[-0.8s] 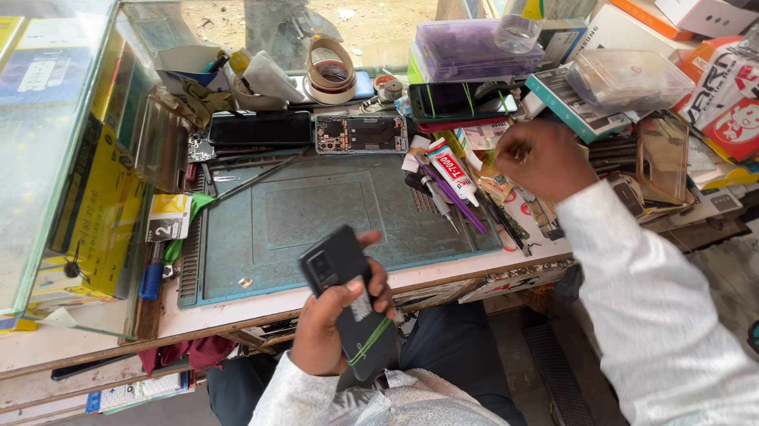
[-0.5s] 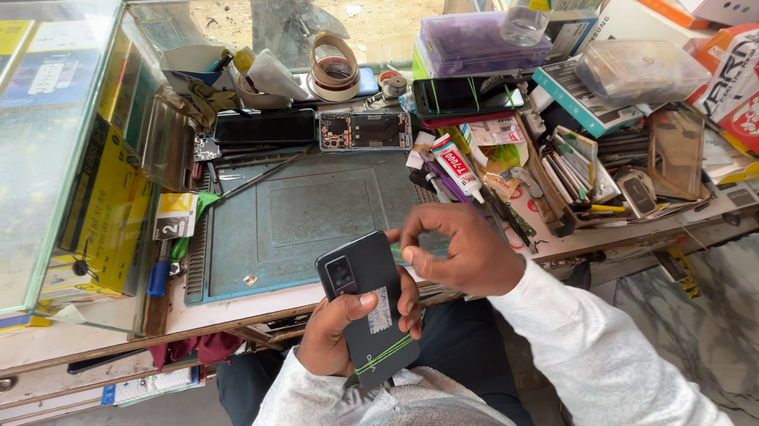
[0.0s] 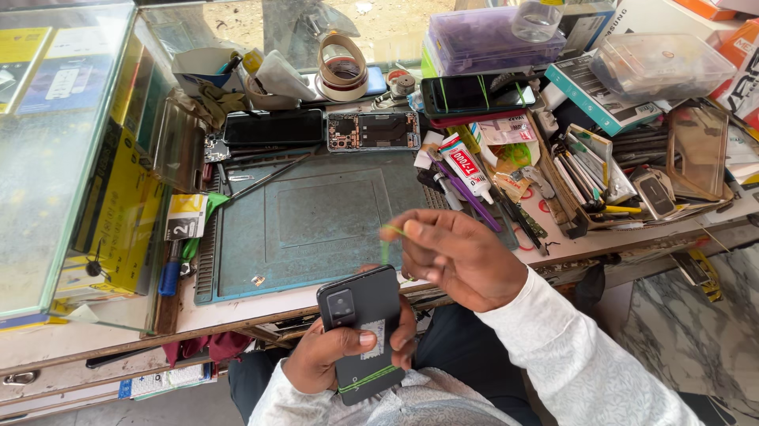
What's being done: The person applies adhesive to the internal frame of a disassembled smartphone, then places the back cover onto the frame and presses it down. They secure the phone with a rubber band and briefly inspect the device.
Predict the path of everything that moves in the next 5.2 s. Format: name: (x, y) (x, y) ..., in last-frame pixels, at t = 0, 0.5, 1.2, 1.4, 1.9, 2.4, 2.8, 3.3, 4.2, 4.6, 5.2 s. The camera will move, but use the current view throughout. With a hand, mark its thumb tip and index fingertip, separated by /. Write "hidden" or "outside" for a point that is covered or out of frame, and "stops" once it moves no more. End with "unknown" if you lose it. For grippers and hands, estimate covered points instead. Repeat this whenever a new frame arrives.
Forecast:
dark phone with white sticker and green bands: (363, 335) (353, 305) (370, 347) (347, 310) (340, 319) (388, 305) (358, 323) (373, 350) (357, 305) (354, 305) (360, 267)
green rubber band: (387, 243) (355, 331) (371, 337) (336, 332) (383, 278) (386, 304) (340, 290) (350, 315) (332, 276) (329, 280) (337, 243)
left hand: (370, 339)/(404, 303) (370, 325)/(374, 275) (373, 355)/(371, 288) (350, 339)/(353, 289) (378, 364)/(383, 299) (390, 331)/(375, 271) (357, 319)/(377, 264) (340, 326)/(380, 294) (355, 301)/(343, 259) (359, 303)/(351, 280) (357, 254)/(334, 230)
right hand: (410, 225)/(385, 235) (409, 355)/(407, 347) (398, 399)/(356, 321) outside/(380, 409) (492, 217)/(440, 238) (393, 376)/(393, 352) (432, 313)/(432, 288) (410, 317)/(395, 293) (389, 349)/(394, 313) (390, 344)/(394, 319) (382, 292)/(385, 274)

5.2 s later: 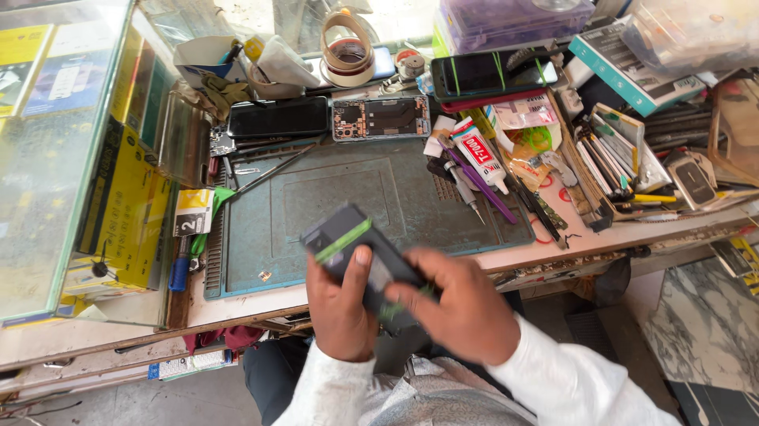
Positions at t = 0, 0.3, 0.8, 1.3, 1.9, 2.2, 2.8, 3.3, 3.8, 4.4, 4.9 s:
dark phone with white sticker and green bands: (368, 266) (387, 171) (371, 180) (376, 188) (378, 176) stops
green rubber band: (344, 240) (352, 164) (339, 182) (343, 187) (344, 177) stops
plain black smartphone: hidden hidden outside outside (282, 320) (418, 333) (429, 337) (425, 344) (444, 349) (442, 317) (432, 325)
left hand: (365, 252)/(342, 225) (297, 251)/(283, 219) (191, 307)/(178, 290) outside (311, 339)/(278, 242) (465, 386)/(448, 299) (458, 386)/(461, 299) (448, 387)/(475, 308) outside/(469, 316) (413, 358)/(406, 275) (397, 368)/(403, 290)
right hand: (390, 293)/(394, 273) (403, 183)/(397, 165) (393, 207)/(376, 178) (394, 220)/(387, 189) (395, 308)/(393, 231) (423, 399)/(429, 274) (435, 395)/(439, 274) (435, 386)/(440, 279) (510, 346)/(489, 322) (498, 333)/(490, 282) (479, 339)/(471, 295)

